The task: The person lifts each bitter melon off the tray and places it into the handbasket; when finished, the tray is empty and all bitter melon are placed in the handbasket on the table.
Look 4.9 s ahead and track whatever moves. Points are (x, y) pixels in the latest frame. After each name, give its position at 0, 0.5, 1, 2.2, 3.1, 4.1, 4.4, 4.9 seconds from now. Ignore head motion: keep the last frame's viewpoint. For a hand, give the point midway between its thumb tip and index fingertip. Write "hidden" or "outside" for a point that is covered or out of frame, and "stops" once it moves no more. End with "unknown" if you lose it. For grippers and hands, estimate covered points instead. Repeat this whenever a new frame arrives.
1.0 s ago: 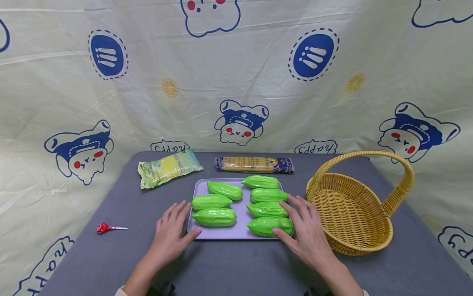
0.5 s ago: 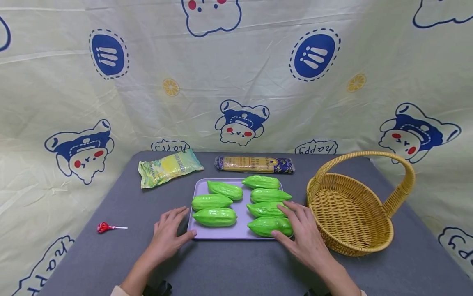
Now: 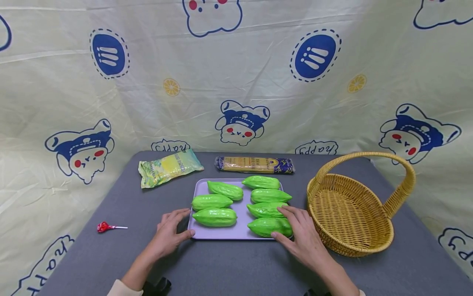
green bitter melon: (271, 227) (271, 227) (271, 227) (271, 227) (271, 226) (284, 218) (294, 214) (312, 208)
right hand: (283, 219) (283, 221) (284, 222) (285, 223) (286, 223) (300, 216) (310, 212) (326, 206)

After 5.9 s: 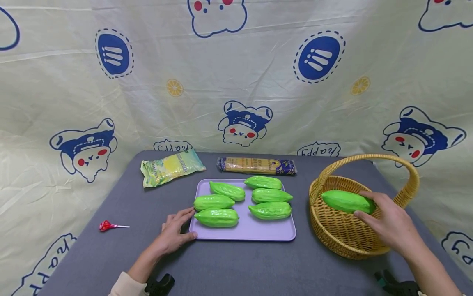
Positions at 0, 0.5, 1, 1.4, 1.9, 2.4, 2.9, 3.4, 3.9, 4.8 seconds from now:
green bitter melon: (349, 202) (352, 193) (350, 187) (350, 184) (346, 186) (344, 188) (341, 193) stops
right hand: (362, 201) (364, 192) (361, 187) (359, 184) (357, 187) (355, 189) (352, 193) (349, 195) stops

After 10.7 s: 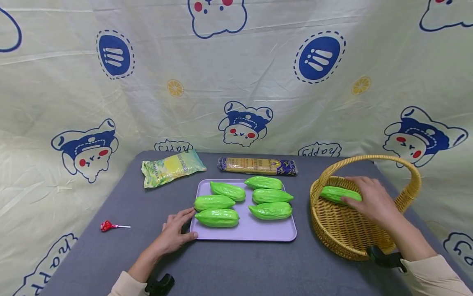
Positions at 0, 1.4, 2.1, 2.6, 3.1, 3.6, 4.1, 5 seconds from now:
right hand: (349, 187) (309, 217) (290, 216) (283, 212) stops

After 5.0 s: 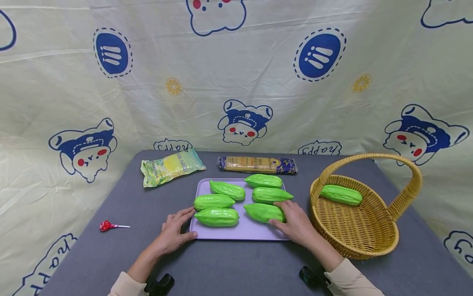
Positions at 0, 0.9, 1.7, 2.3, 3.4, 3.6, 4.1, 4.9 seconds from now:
green bitter melon: (266, 213) (266, 217) (285, 206) (314, 204) (346, 200) (350, 199) (351, 194) (346, 197)
right hand: (279, 210) (278, 214) (298, 205) (326, 202) (357, 198) (360, 197) (361, 191) (353, 193)

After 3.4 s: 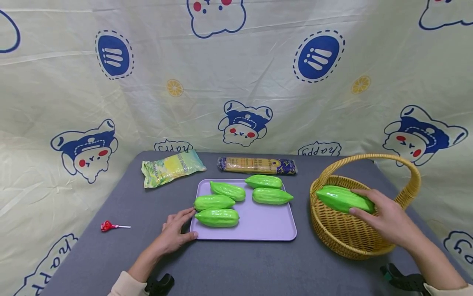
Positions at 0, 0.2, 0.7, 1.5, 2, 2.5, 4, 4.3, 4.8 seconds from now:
right hand: (357, 199) (360, 197) (361, 192) (353, 193) (351, 199) (351, 202) (349, 205) (349, 204) (351, 200)

